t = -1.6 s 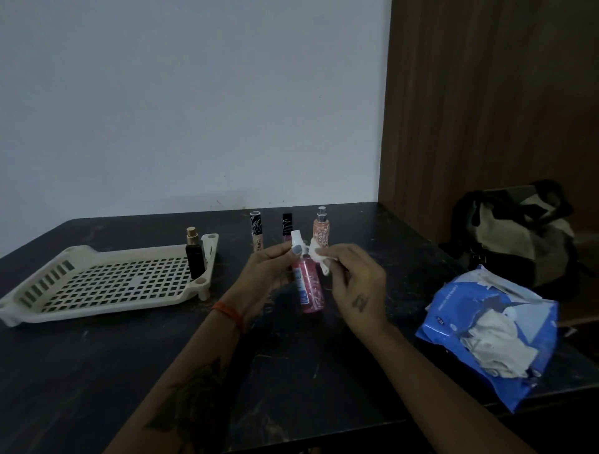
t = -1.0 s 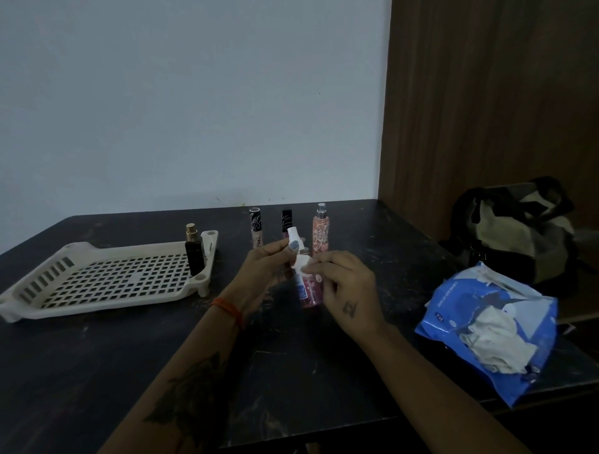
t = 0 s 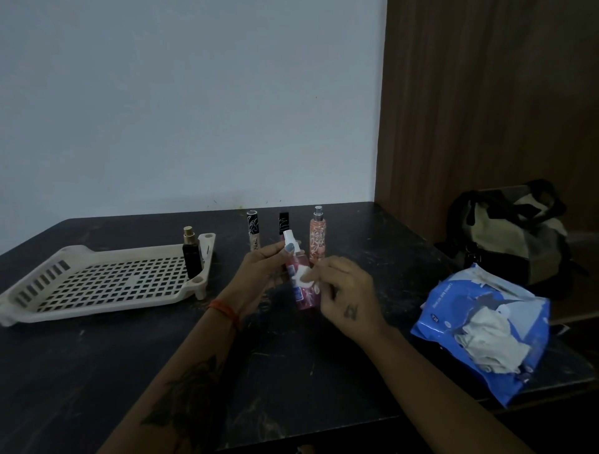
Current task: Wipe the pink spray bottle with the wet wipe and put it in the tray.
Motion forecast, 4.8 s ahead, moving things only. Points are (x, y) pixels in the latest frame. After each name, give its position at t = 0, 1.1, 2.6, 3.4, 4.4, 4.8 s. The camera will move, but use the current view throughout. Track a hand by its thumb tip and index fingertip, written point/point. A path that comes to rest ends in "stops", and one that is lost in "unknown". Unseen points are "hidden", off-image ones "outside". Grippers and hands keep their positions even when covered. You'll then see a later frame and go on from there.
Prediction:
crumpled white wet wipe: (305, 276) (312, 278) (313, 281) (298, 300) (315, 265) (312, 269)
left hand: (292, 249)/(302, 249) (290, 248)/(300, 246) (292, 251)/(307, 242) (291, 249)/(305, 234) (295, 255)/(314, 242) (298, 250)/(313, 244)
right hand: (326, 281)/(308, 279) (329, 293)/(317, 288) (320, 289)/(316, 283) (315, 304)/(298, 298) (329, 262)/(314, 258) (320, 266)/(309, 256)

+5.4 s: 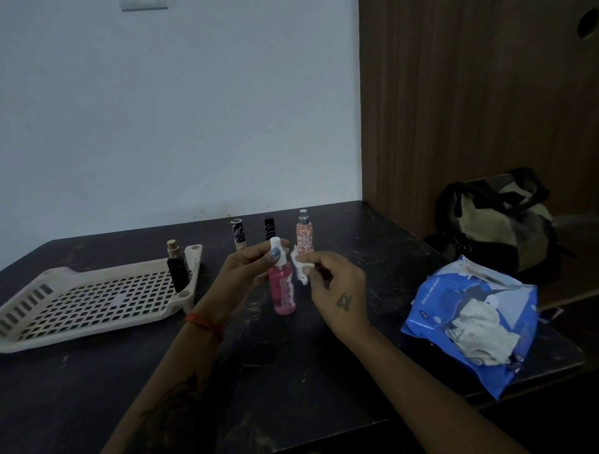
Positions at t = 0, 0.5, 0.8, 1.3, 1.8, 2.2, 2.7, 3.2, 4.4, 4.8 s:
pink spray bottle with white nozzle: (281, 281) (281, 279) (279, 279) (281, 279) (280, 283) (275, 283) (275, 271) (272, 295) stops
crumpled white wet wipe: (301, 267) (297, 277) (292, 300) (285, 258) (267, 283) (284, 271) (297, 303) (259, 249) (270, 248) (280, 242)
left hand: (276, 255)/(288, 245) (278, 252)/(287, 233) (276, 251)/(283, 226) (278, 248)/(284, 232) (274, 251)/(280, 230) (256, 247)/(263, 238) (254, 236)/(259, 224) (261, 257)/(270, 245) (263, 250)/(257, 238) (266, 250)/(271, 247)
right hand: (308, 269)/(298, 258) (312, 285)/(298, 284) (304, 299)/(290, 297) (298, 262)/(286, 260) (290, 286)/(278, 281) (289, 279)/(282, 263) (297, 314)/(292, 292) (277, 250)/(265, 242) (276, 251)/(263, 239) (285, 247)/(275, 236)

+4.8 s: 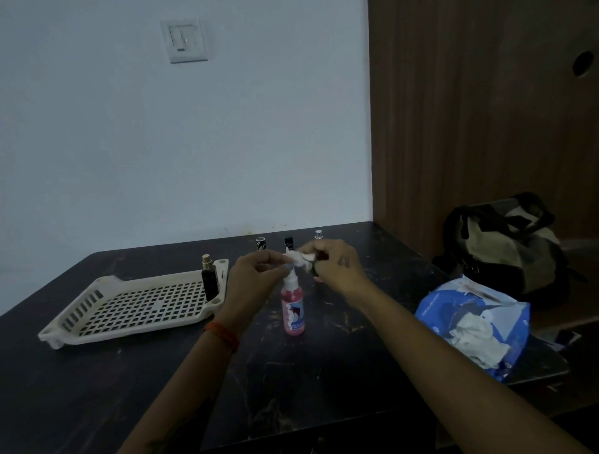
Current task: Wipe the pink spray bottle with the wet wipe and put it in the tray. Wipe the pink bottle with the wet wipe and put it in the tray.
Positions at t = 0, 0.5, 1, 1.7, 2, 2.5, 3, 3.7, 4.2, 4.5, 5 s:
pink spray bottle with white nozzle: (293, 304) (291, 304) (292, 304) (292, 302) (254, 255) (177, 274) (186, 280) stops
crumpled white wet wipe: (299, 258) (302, 264) (307, 284) (332, 316) (332, 316) hidden hidden (335, 315) (325, 227) (314, 236) (311, 260)
slim patterned pink bottle with silver top: (318, 236) (318, 236) (318, 236) (318, 236) (318, 236) (318, 236) (318, 236) (318, 236) (318, 236) (317, 259) (303, 293)
left hand: (288, 265)/(292, 263) (286, 265)/(291, 263) (274, 262)/(293, 267) (256, 245)/(274, 254) (260, 284)/(269, 300) (265, 300)/(266, 311) (265, 301)/(264, 307) (307, 286)/(309, 279) (304, 289)/(308, 285) (304, 289)/(309, 283) (296, 279)/(309, 271)
right hand: (304, 263)/(296, 253) (306, 261)/(302, 255) (314, 290)/(314, 287) (286, 274)/(283, 270) (226, 226)/(233, 219) (162, 249)/(172, 241) (169, 257)/(180, 248) (320, 305)/(318, 293) (326, 217)/(317, 215) (309, 236)/(312, 233) (302, 264)/(300, 258)

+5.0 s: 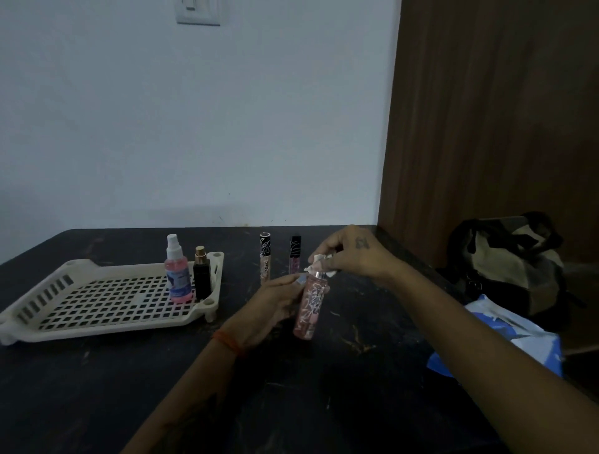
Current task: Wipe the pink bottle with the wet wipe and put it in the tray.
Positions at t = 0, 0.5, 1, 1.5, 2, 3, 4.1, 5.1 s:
crumpled white wet wipe: (324, 265) (296, 284) (309, 285) (300, 286) (313, 284) (297, 291) (291, 297) (300, 292)
slim patterned pink bottle with silver top: (312, 301) (300, 302) (303, 305) (303, 305) (303, 303) (302, 305) (297, 305) (296, 304)
left hand: (304, 284)/(318, 276) (294, 287)/(304, 275) (295, 288)/(306, 277) (292, 289)/(300, 277) (293, 288)/(302, 276) (292, 287)/(305, 278) (289, 285)/(300, 280) (289, 284)/(299, 280)
right hand: (315, 269)/(312, 261) (313, 299)/(304, 279) (321, 285)/(315, 271) (318, 291)/(311, 276) (324, 285)/(319, 268) (313, 299)/(306, 286) (304, 300)/(301, 294) (306, 294)/(307, 290)

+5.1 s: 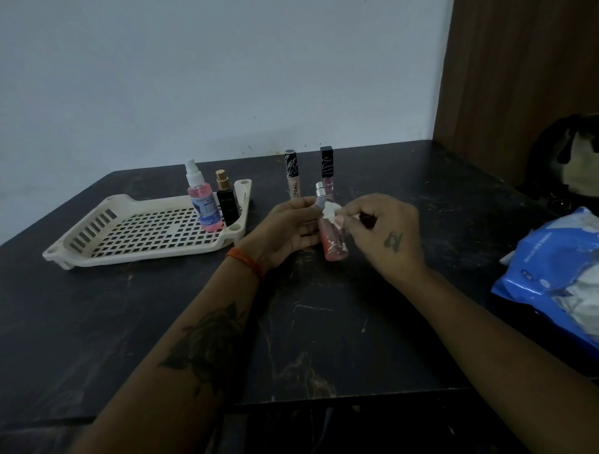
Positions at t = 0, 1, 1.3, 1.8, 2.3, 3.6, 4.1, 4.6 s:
crumpled white wet wipe: (332, 213) (338, 225) (339, 237) (329, 226) (347, 206) (328, 204) (330, 202) (335, 203)
left hand: (320, 206)/(332, 200) (321, 206)/(333, 203) (321, 205)/(334, 203) (320, 209)/(337, 200) (329, 211)/(345, 202) (330, 217)/(348, 195) stops
right hand: (340, 215)/(340, 210) (348, 227)/(353, 229) (350, 232)/(343, 231) (345, 230)/(336, 220) (364, 207)/(350, 190) (342, 205)/(339, 192) (347, 201)/(342, 189) (342, 208)/(342, 199)

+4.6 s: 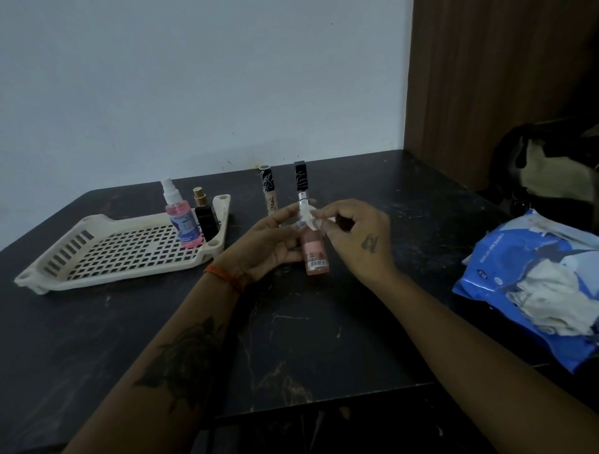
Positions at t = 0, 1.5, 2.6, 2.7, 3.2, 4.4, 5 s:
crumpled white wet wipe: (309, 215) (320, 256) (311, 262) (315, 262) (306, 217) (312, 220) (319, 221)
slim patterned pink bottle with silver top: (312, 239) (299, 226) (304, 224) (305, 226) (309, 232) (301, 232) (301, 231)
left hand: (304, 229)/(317, 207) (292, 219)/(296, 192) (300, 205)/(308, 182) (296, 201)/(306, 184) (303, 196)/(307, 184) (302, 197)/(300, 174) (302, 197)/(299, 177)
right hand: (316, 219)/(316, 211) (329, 252)/(319, 250) (321, 256)/(315, 254) (325, 252)/(318, 251) (324, 207)/(312, 204) (313, 212)/(309, 224) (324, 229)/(322, 232)

